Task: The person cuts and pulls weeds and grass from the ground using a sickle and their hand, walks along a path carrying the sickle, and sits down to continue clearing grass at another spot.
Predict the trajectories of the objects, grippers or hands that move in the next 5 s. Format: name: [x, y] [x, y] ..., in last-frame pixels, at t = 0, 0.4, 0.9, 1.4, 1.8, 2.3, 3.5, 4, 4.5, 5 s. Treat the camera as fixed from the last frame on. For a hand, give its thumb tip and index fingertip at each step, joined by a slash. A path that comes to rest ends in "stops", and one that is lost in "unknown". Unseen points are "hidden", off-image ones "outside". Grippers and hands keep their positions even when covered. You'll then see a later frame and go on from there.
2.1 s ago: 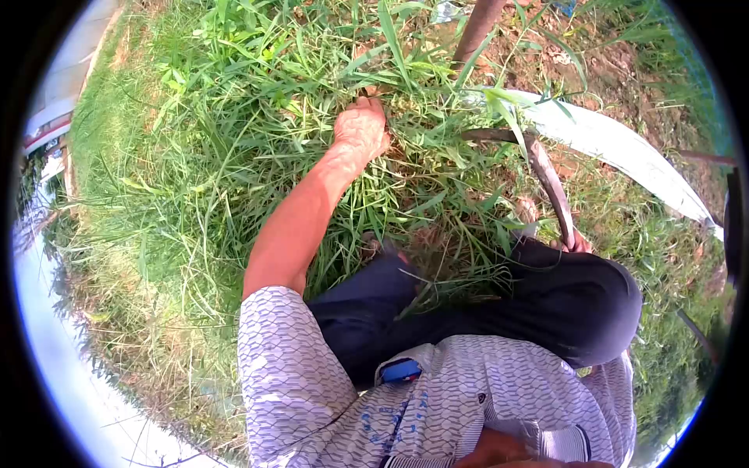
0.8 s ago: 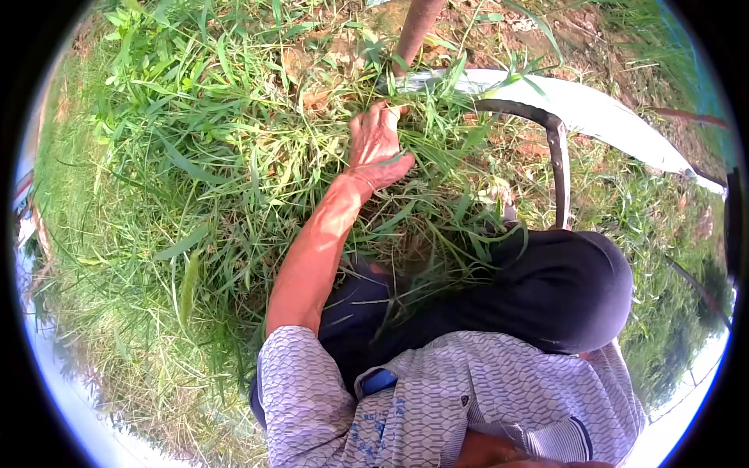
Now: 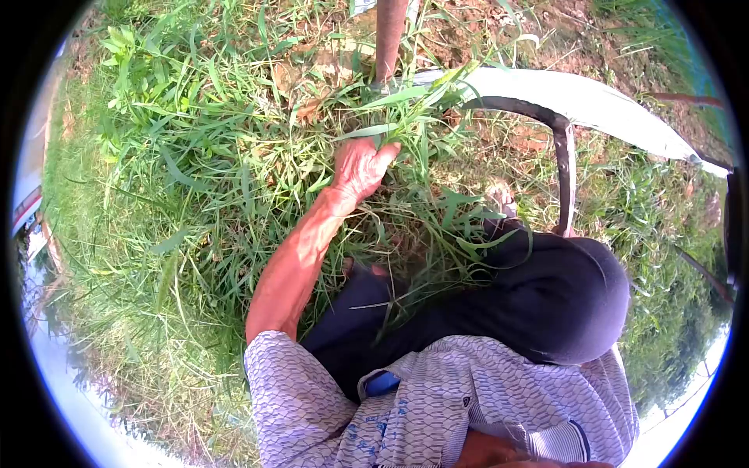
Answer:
sickle with wooden handle: [565, 164] [538, 151] [525, 136] [471, 133] [411, 110] [376, 133] [506, 153] [408, 142] [451, 147] [413, 104]
bunch of broad-bladed grass: [404, 126] [337, 294] [401, 253] stops
left hand: [397, 147]/[390, 138] [308, 311]/[297, 301] [361, 151]/[348, 127] [309, 149]/[285, 106] [306, 159]/[274, 130] [294, 167]/[293, 167] [319, 220]/[315, 218] [319, 198]/[307, 194] [353, 237]/[349, 238] [352, 196]/[373, 165]
right hand: [512, 209]/[523, 204] [511, 214]/[522, 209] [550, 233]/[557, 227] [496, 197]/[500, 190] [460, 172]/[472, 168] [440, 178]/[457, 169] [537, 207]/[549, 194] [460, 183]/[473, 172] [500, 201]/[508, 193] [470, 168]/[484, 152]

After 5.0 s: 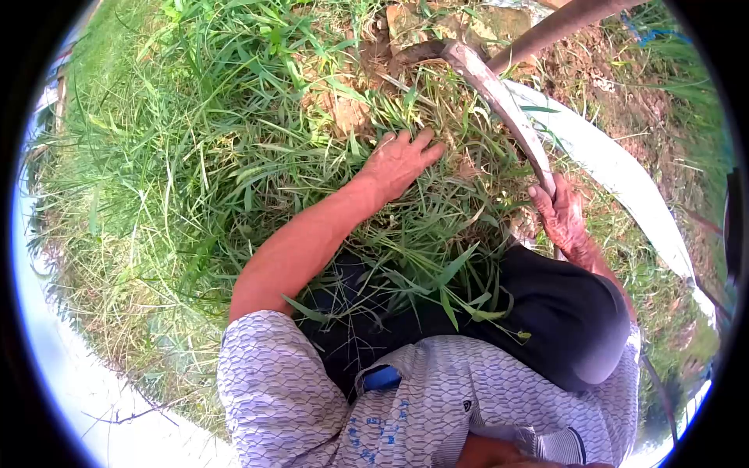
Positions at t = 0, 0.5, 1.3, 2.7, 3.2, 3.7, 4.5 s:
sickle with wooden handle: [506, 108] [528, 177] [512, 184] [488, 126] [418, 44] [418, 19] [416, 107]
bunch of thin grass stems: hidden hidden hidden [337, 136] [326, 91] [316, 101] [318, 137]
left hand: [405, 162]/[440, 143] [376, 196]/[390, 193] [369, 231]/[372, 216] [314, 148]/[312, 139] [293, 81]/[305, 45] [284, 110]/[286, 102] [291, 158]/[289, 114]
right hand: [531, 189]/[544, 182] [542, 244]/[547, 238] [530, 230]/[537, 228] [517, 203]/[523, 197] [436, 98]/[453, 104] [423, 59]/[442, 80] [454, 164]/[464, 159]

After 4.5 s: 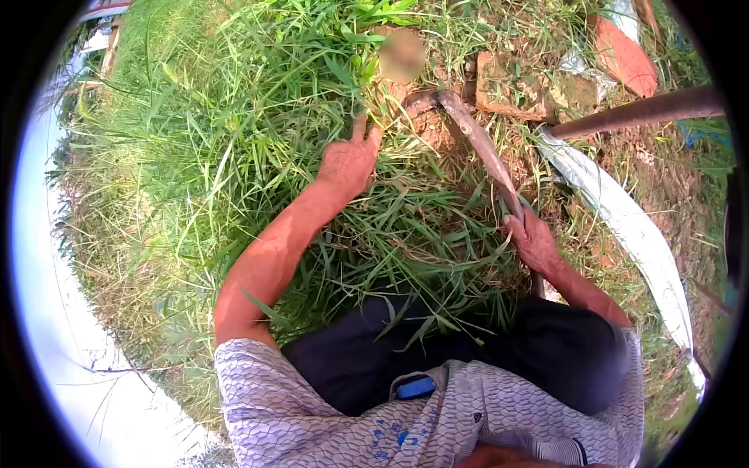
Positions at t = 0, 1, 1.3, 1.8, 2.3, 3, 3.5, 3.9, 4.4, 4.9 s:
sickle with wooden handle: [486, 152] [525, 215] [501, 144] [461, 124] [473, 157] [564, 202] [546, 113] [590, 97] [561, 50] [465, 63]
bunch of thin grass stems: [392, 158] [395, 245] [346, 233] [370, 214] [382, 230] [340, 259] [288, 253] hidden hidden hidden
clump of weeds with roots: hidden hidden hidden hidden hidden hidden hidden hidden [340, 25] [337, 43]
left hand: [361, 171]/[369, 129] [363, 244]/[364, 238] [310, 229]/[304, 223] [346, 184]/[340, 156] [362, 229]/[367, 218] [263, 307]/[258, 294] [260, 283]/[250, 280] [380, 171]/[380, 153] [363, 55]/[364, 18] [349, 60]/[336, 58]
right hand: [510, 212]/[516, 208] [545, 277]/[549, 276] [519, 209]/[522, 213] [475, 179]/[486, 195] [498, 224]/[508, 231] [576, 273]/[579, 265] [573, 180]/[571, 162] [631, 159]/[622, 146] [604, 131]/[608, 157] [454, 106]/[471, 131]

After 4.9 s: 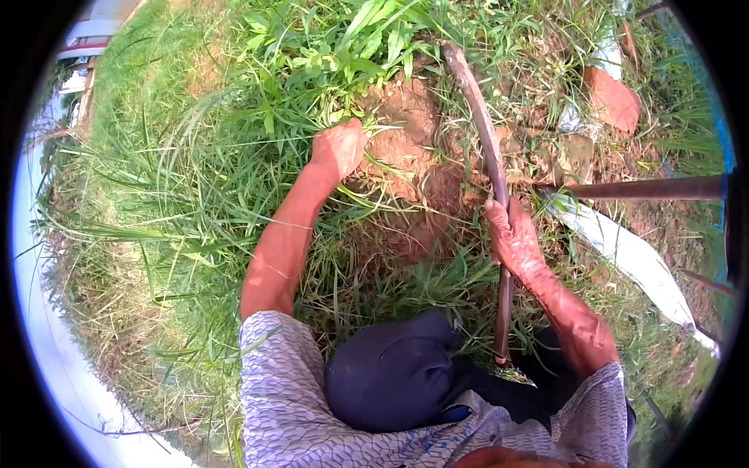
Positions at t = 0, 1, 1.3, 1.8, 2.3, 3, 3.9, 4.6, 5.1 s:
sickle with wooden handle: [491, 152] [502, 170] [464, 156] [490, 180] [457, 170] [485, 142] [405, 166] [415, 175] [436, 192]
clump of weeds with roots: [351, 117] [344, 118] [339, 118] [339, 123] [341, 124] [345, 136] [340, 153] [315, 166] [315, 178]
left hand: [366, 136]/[350, 134] [351, 137]/[343, 140] [344, 144]/[344, 145] [345, 143]/[343, 145] [347, 148]/[344, 147] [346, 150]/[343, 150] [328, 159]/[322, 130] [321, 177]/[314, 176] [310, 187]/[308, 187]
right hand: [488, 201]/[496, 214] [504, 223]/[506, 238] [457, 183]/[462, 200] [493, 233]/[501, 251] [457, 213]/[459, 226] [486, 187]/[490, 203] [412, 197]/[428, 201] [425, 208]/[435, 220] [454, 233]/[467, 236]

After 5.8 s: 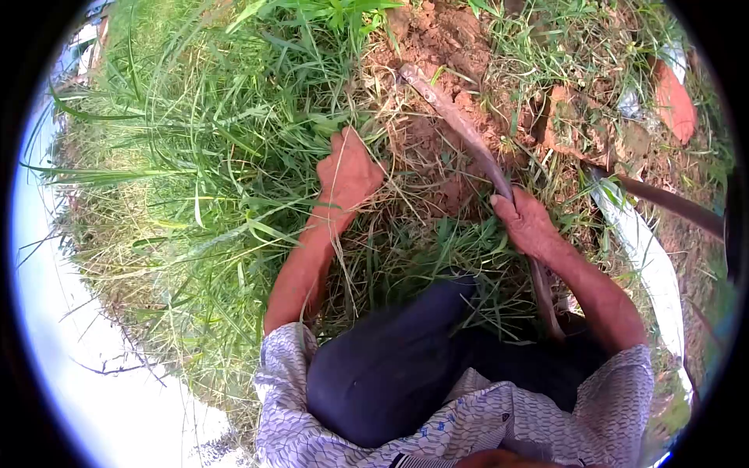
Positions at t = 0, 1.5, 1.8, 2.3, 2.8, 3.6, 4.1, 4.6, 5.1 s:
sickle with wooden handle: [480, 150] [564, 162] [559, 174] [557, 170] [575, 220] [568, 228] stops
clump of weeds with roots: [357, 131] [293, 154] [306, 142] [316, 149] [342, 131] [384, 116] [471, 175] [562, 190] [622, 233]
left hand: [382, 158]/[350, 141] [301, 154]/[296, 151] [319, 156]/[316, 149] [335, 163]/[329, 148] [347, 138]/[346, 109] [377, 149]/[362, 102] [458, 183]/[455, 158] [532, 200]/[521, 192] [590, 242]/[580, 222]
right hand: [498, 198]/[509, 206] [584, 230]/[587, 239] [576, 237]/[583, 247] [574, 239]/[582, 249] [585, 297]/[592, 300] [579, 209]/[577, 182] [542, 210]/[552, 195] [614, 187]/[610, 167] [637, 203]/[642, 171]

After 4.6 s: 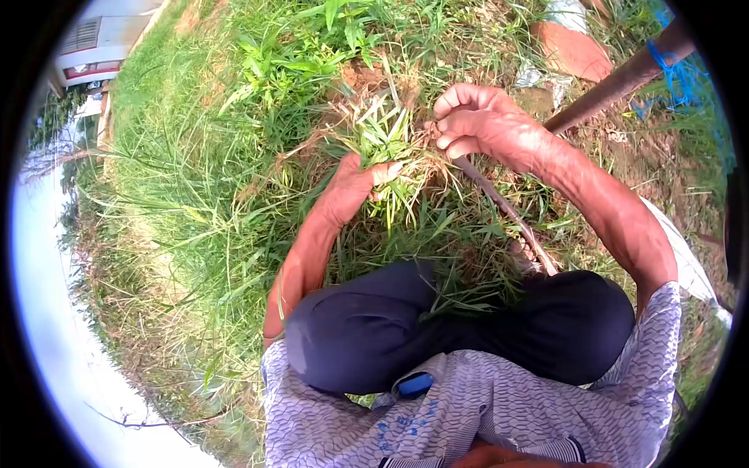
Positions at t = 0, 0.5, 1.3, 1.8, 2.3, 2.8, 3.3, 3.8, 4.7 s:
sickle with wooden handle: [506, 207] [506, 207] [506, 207] [506, 207] [467, 172] [505, 169] [529, 143] [505, 106] [470, 111]
clump of weeds with roots: [389, 140] [440, 142] [430, 100] [342, 87] [187, 155] [187, 155] [187, 155] hidden hidden
left hand: [402, 164]/[401, 165] [442, 168]/[433, 160] [437, 131]/[426, 128] [349, 107]/[343, 105] [172, 201]/[157, 191] [314, 69]/[313, 77] [296, 121]/[304, 120] [279, 152]/[273, 133] [232, 156]/[230, 161]
right hand: [443, 125]/[439, 115] [496, 131]/[482, 105] [503, 106]/[493, 93] [477, 118]/[477, 112] [508, 220]/[511, 206] [526, 237]/[537, 234] [527, 229]/[540, 234] [526, 197]/[536, 197] [491, 189]/[503, 190]

